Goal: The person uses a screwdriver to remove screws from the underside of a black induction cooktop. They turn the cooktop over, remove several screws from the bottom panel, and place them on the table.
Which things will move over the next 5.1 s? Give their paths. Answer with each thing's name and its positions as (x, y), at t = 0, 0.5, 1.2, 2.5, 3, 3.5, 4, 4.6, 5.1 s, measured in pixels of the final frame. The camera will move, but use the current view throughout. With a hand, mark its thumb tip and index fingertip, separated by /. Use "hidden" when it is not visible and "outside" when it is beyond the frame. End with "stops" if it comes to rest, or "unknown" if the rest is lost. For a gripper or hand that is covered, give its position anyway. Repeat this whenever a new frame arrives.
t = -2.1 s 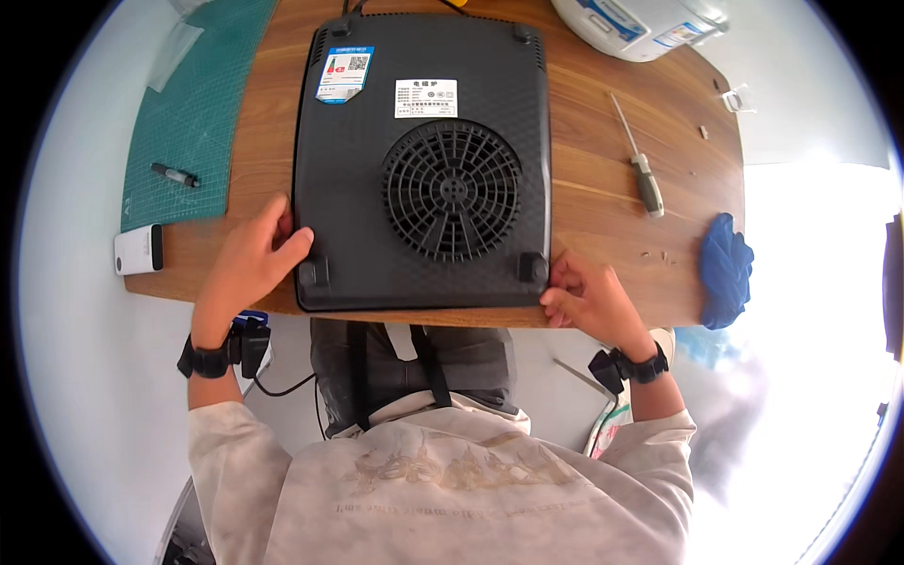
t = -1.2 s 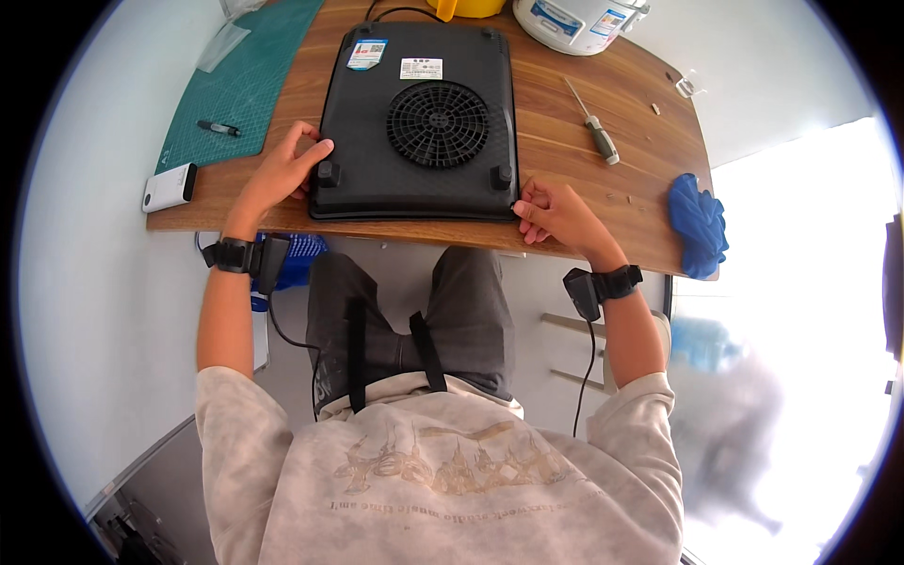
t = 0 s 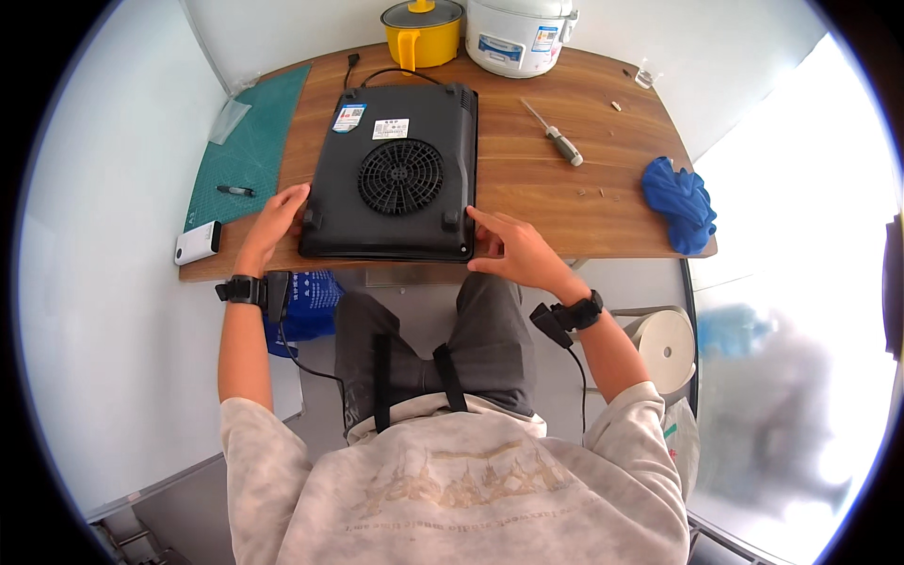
small silver screw: (463, 250) (463, 250) (463, 250) (463, 250) (463, 250) (465, 228) (465, 228) (476, 230) (476, 229)
left hand: (309, 190)/(310, 182) (342, 132)/(329, 108) (359, 151)/(339, 128) (369, 226)/(362, 189) (420, 268)/(434, 241) (400, 252)/(401, 227) (339, 257)/(319, 226) (332, 237)/(311, 217) (446, 206)/(446, 185)
right hand: (473, 262)/(470, 206) (450, 107)/(464, 81) (451, 122)/(458, 91) (536, 220)/(531, 201) (513, 240)/(514, 228) (496, 238)/(500, 223) (492, 235)/(496, 230) stops

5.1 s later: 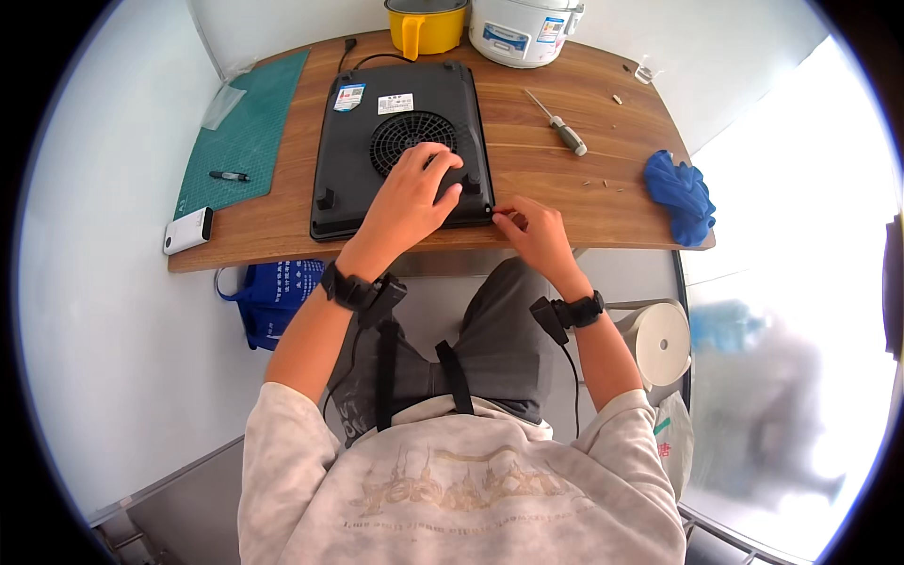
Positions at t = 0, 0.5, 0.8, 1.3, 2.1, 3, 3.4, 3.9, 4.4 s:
gray-handled screwdriver: (558, 124) (558, 124) (558, 124) (558, 124) (558, 124) (558, 124) (564, 123) (590, 181) (567, 200)
left hand: (455, 189)/(456, 167) (471, 195)/(484, 174) (469, 196)/(491, 181) (469, 196)/(490, 184) (471, 197)/(489, 185) (478, 200)/(489, 190) (479, 205)/(489, 191) (479, 214)/(487, 194) (482, 212)/(495, 194)
right hand: (497, 219)/(501, 213) (496, 210)/(500, 207) (498, 211)/(502, 208) (498, 214)/(499, 208) (499, 215)/(500, 210) (588, 141)/(598, 133) (579, 142)/(594, 145) (641, 180)/(637, 161) (621, 215)/(611, 187)

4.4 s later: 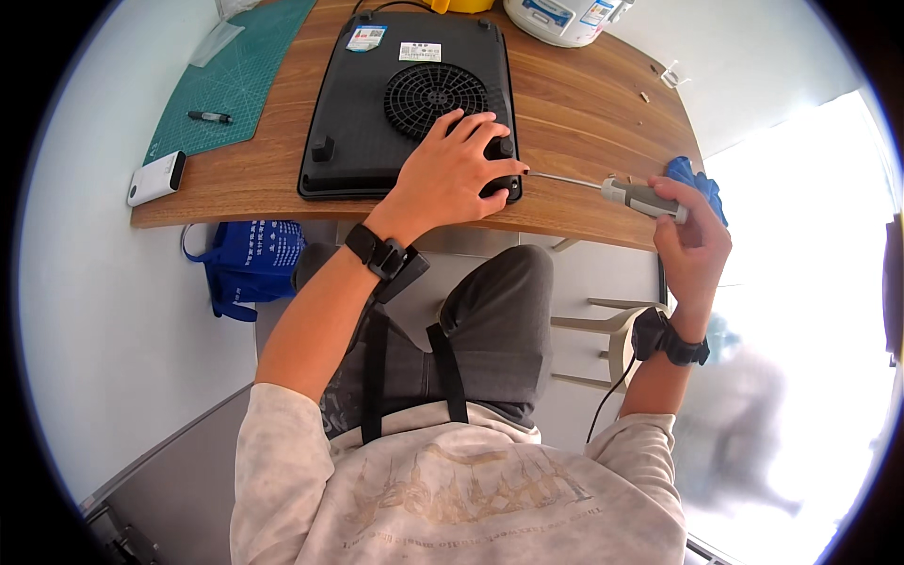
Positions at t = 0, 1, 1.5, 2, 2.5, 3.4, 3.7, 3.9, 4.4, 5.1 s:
gray-handled screwdriver: (616, 191) (588, 208) (564, 182) (564, 163) (540, 152) (560, 149) (555, 129) (563, 126) (564, 143) (556, 153)
right hand: (663, 217)/(658, 186) (633, 240)/(628, 209) (611, 192)/(601, 153) (613, 164)/(605, 114) (536, 145)/(555, 104) (550, 121)/(566, 97) (573, 105)/(565, 60) (580, 95)/(578, 64) (556, 93)/(596, 101) (578, 129)/(586, 101)

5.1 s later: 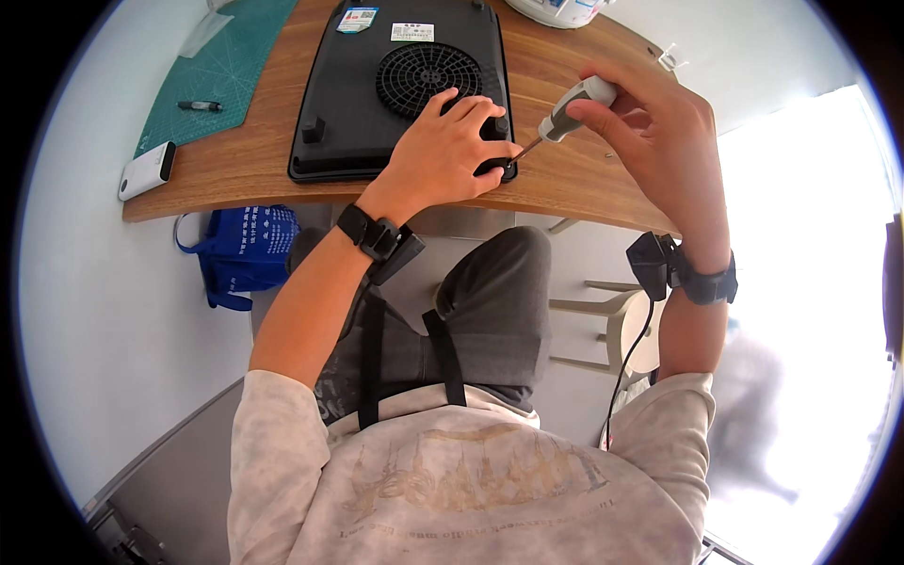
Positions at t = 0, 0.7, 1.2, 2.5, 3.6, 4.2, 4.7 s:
gray-handled screwdriver: (555, 126) (558, 123) (567, 139) (583, 135) (581, 147) (574, 142) (574, 141)
right hand: (577, 105)/(585, 77) (571, 106)/(571, 77) (557, 114)/(619, 129) (602, 139)/(610, 109) (609, 163)/(605, 136) (605, 159)/(596, 130) (589, 156)/(595, 128)

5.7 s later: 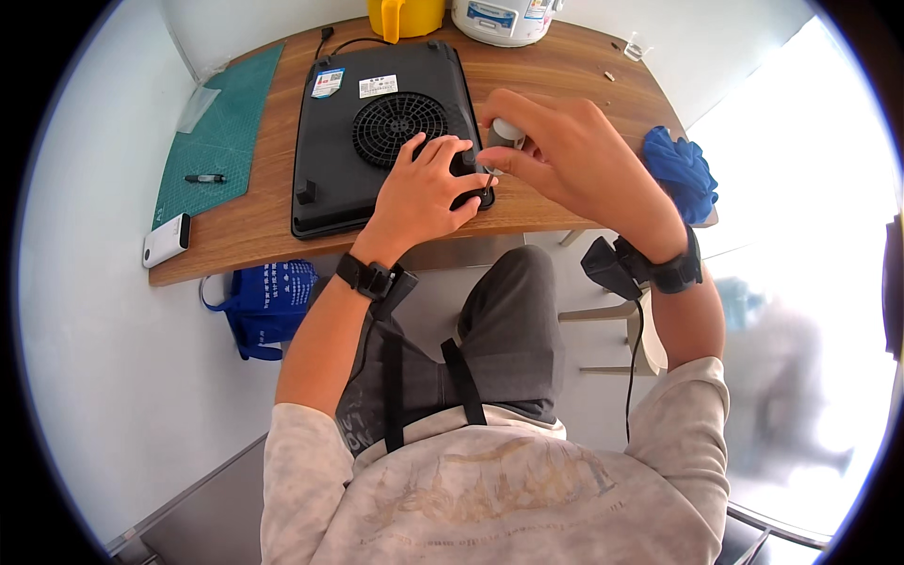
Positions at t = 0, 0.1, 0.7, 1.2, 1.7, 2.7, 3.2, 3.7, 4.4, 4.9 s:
gray-handled screwdriver: (500, 150) (496, 142) (511, 134) (513, 137) (511, 149) (514, 137) (521, 145) (514, 151) (503, 147) (494, 144)
left hand: (473, 198)/(486, 181) (473, 199)/(486, 183) (473, 196)/(490, 178) (472, 197)/(487, 178) (472, 196)/(487, 180) (473, 197)/(489, 178) (470, 195)/(487, 175) (472, 196)/(485, 177) (469, 195)/(485, 172) (507, 169)/(482, 140)
right hand: (484, 158)/(497, 120) (473, 150)/(503, 120) (512, 95)/(516, 77) (527, 113)/(525, 82) (494, 109)/(546, 121) (512, 98)/(551, 92) (518, 110)/(538, 99) (530, 138)/(511, 102) (466, 116)/(536, 119) (449, 105)/(520, 128)

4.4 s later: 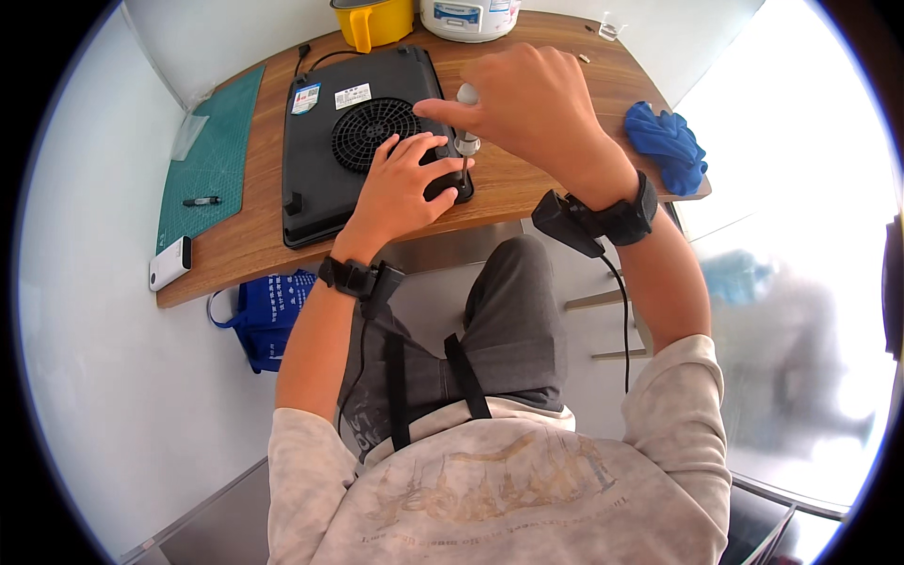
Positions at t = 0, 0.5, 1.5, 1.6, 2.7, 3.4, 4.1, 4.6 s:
left hand: (450, 189)/(463, 165) (478, 159)/(453, 135) (473, 136)/(475, 117) (473, 136)/(473, 116) (473, 117)/(488, 97) (476, 108)/(492, 97) (494, 135)/(491, 113) (466, 120)/(476, 114)
right hand: (427, 112)/(498, 105) (408, 105)/(483, 117) (464, 88)/(486, 76) (464, 88)/(489, 76) (473, 93)/(500, 84) (462, 89)/(482, 78) (464, 104)/(502, 87) (448, 101)/(467, 85)

